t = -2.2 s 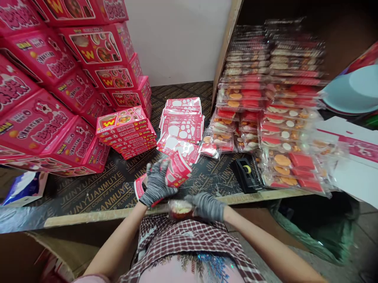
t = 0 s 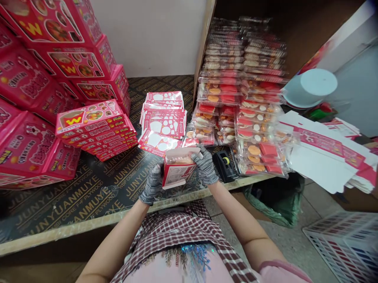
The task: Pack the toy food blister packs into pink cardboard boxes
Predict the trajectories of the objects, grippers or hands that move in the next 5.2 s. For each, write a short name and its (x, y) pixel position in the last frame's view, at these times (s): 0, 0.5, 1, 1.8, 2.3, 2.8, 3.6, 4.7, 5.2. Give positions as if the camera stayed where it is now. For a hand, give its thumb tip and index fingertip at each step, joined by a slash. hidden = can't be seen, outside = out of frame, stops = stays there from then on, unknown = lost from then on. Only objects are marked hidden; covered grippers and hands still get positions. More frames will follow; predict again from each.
pink cardboard window box: (179, 167) (174, 170) (172, 172) (185, 169) (189, 166) (192, 167) (191, 166) hidden (179, 178)
left hand: (162, 165)/(170, 161) (160, 161)/(160, 153) (163, 164)/(161, 162) (177, 163)/(184, 157) (185, 163)/(189, 159) (186, 166)/(190, 159) (194, 164)/(191, 164) unknown
right hand: (188, 153)/(189, 150) (189, 158)/(185, 152) (185, 158)/(183, 158) (234, 171)/(237, 174) (239, 174)/(239, 176) (235, 175)/(227, 176) (191, 173)/(195, 181) unknown

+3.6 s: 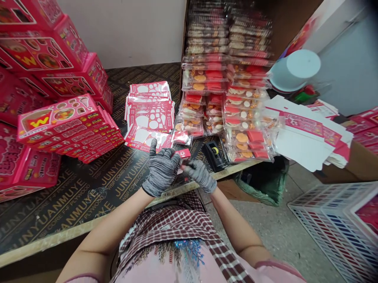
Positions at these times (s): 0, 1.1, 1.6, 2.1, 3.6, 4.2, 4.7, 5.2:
pink cardboard window box: (177, 160) hidden (165, 175) (167, 174) (179, 161) (179, 161) (179, 158) (163, 155)

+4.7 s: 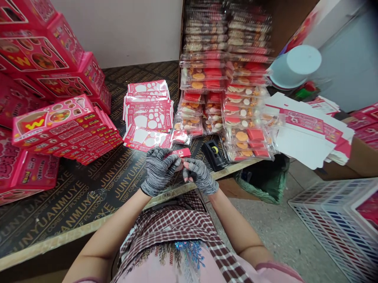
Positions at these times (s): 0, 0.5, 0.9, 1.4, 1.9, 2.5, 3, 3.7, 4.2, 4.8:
pink cardboard window box: (178, 159) (162, 155) (111, 128) (48, 112) (45, 114) stops
pink cardboard window box: (146, 138) (146, 138) (146, 138) (146, 138) (147, 143) (153, 171) (144, 175) (122, 175) (122, 174) (126, 181)
toy food blister pack: (187, 130) (187, 130) (187, 130) (187, 130) (187, 130) (187, 130) (187, 130) (184, 156) (177, 181) (181, 190)
left hand: (179, 159)/(176, 158) (162, 159)/(153, 145) (96, 150)/(82, 135) (42, 121)/(35, 125) (161, 149)/(158, 133) (159, 158)/(158, 153) (162, 182)/(156, 156) (144, 179)/(132, 156) (144, 184)/(145, 162) (147, 194)/(154, 171)
right hand: (184, 162)/(178, 169) (180, 163)/(180, 160) (174, 163)/(176, 151) (180, 175)/(179, 170) (180, 173)/(181, 170) (175, 164)/(180, 147) (173, 146)/(175, 137) (183, 149)/(186, 145) (167, 182)/(167, 176) (166, 191)/(176, 179)

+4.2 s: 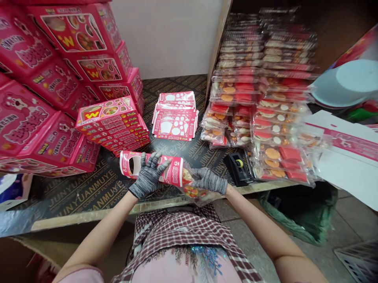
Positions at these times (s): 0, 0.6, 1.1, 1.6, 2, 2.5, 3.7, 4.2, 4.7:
pink cardboard window box: (152, 167) (155, 174) (162, 186) (169, 171) (188, 164) (197, 164) (189, 170) (197, 170) (201, 169)
toy food blister pack: (198, 186) (201, 195) (205, 207) (191, 168) (188, 137) (203, 149) hidden hidden hidden
left hand: (165, 183)/(169, 162) (167, 192)/(177, 172) (171, 199)/(184, 191) (184, 190)/(180, 158) (173, 165)/(173, 148) (186, 177)/(184, 168) (185, 160)/(182, 157) (191, 165)/(194, 160) unknown
right hand: (189, 183)/(188, 178) (188, 192)/(198, 183) (192, 199)/(188, 188) (190, 166)/(187, 152) (194, 169)/(192, 166) (213, 143)/(204, 143) (202, 155)/(201, 156) (209, 167)/(208, 160) (247, 176)/(249, 177)

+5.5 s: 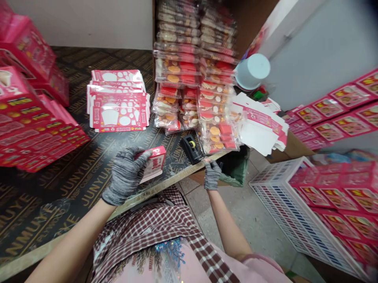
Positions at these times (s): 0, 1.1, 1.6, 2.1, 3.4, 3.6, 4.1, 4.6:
pink cardboard window box: (152, 164) (150, 164) (152, 153) (143, 164) (146, 175) (156, 170) (155, 161) (155, 159)
left hand: (143, 159)/(148, 152) (144, 158)/(144, 153) (134, 176)/(130, 167) unknown
right hand: (203, 156)/(202, 161) (145, 188)/(145, 194) (175, 131)/(161, 133) (154, 145)/(144, 143) (153, 164)/(149, 163) (167, 163)/(163, 157) (195, 153)/(197, 155) (200, 158)/(201, 163)

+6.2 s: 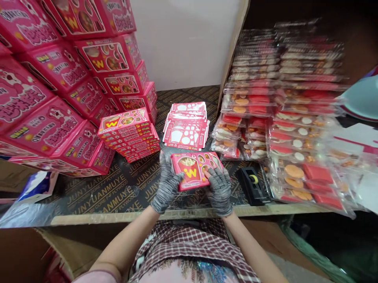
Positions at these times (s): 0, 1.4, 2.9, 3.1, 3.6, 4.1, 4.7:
pink cardboard window box: (197, 170) (120, 115) stops
pink cardboard window box: (185, 134) (188, 150) (181, 183) (179, 181) (167, 174) (166, 182) (169, 190)
toy food blister pack: (225, 146) (225, 146) (225, 146) (224, 144) (220, 150) (211, 194) (215, 215)
bunch of flat pink box blanks: (185, 130) (188, 137) (188, 154) stops
left hand: (183, 172)/(163, 150) (192, 155)/(188, 142) (190, 199)/(194, 171) (190, 196)/(190, 168) (180, 185)/(173, 159) (175, 195)/(179, 170) (176, 204)/(187, 189)
right hand: (208, 183)/(205, 172) (210, 189)/(209, 187) (209, 159)/(212, 150) (214, 150)/(213, 141) (233, 152)/(234, 138) (203, 188)/(202, 172) (209, 203)/(205, 196)

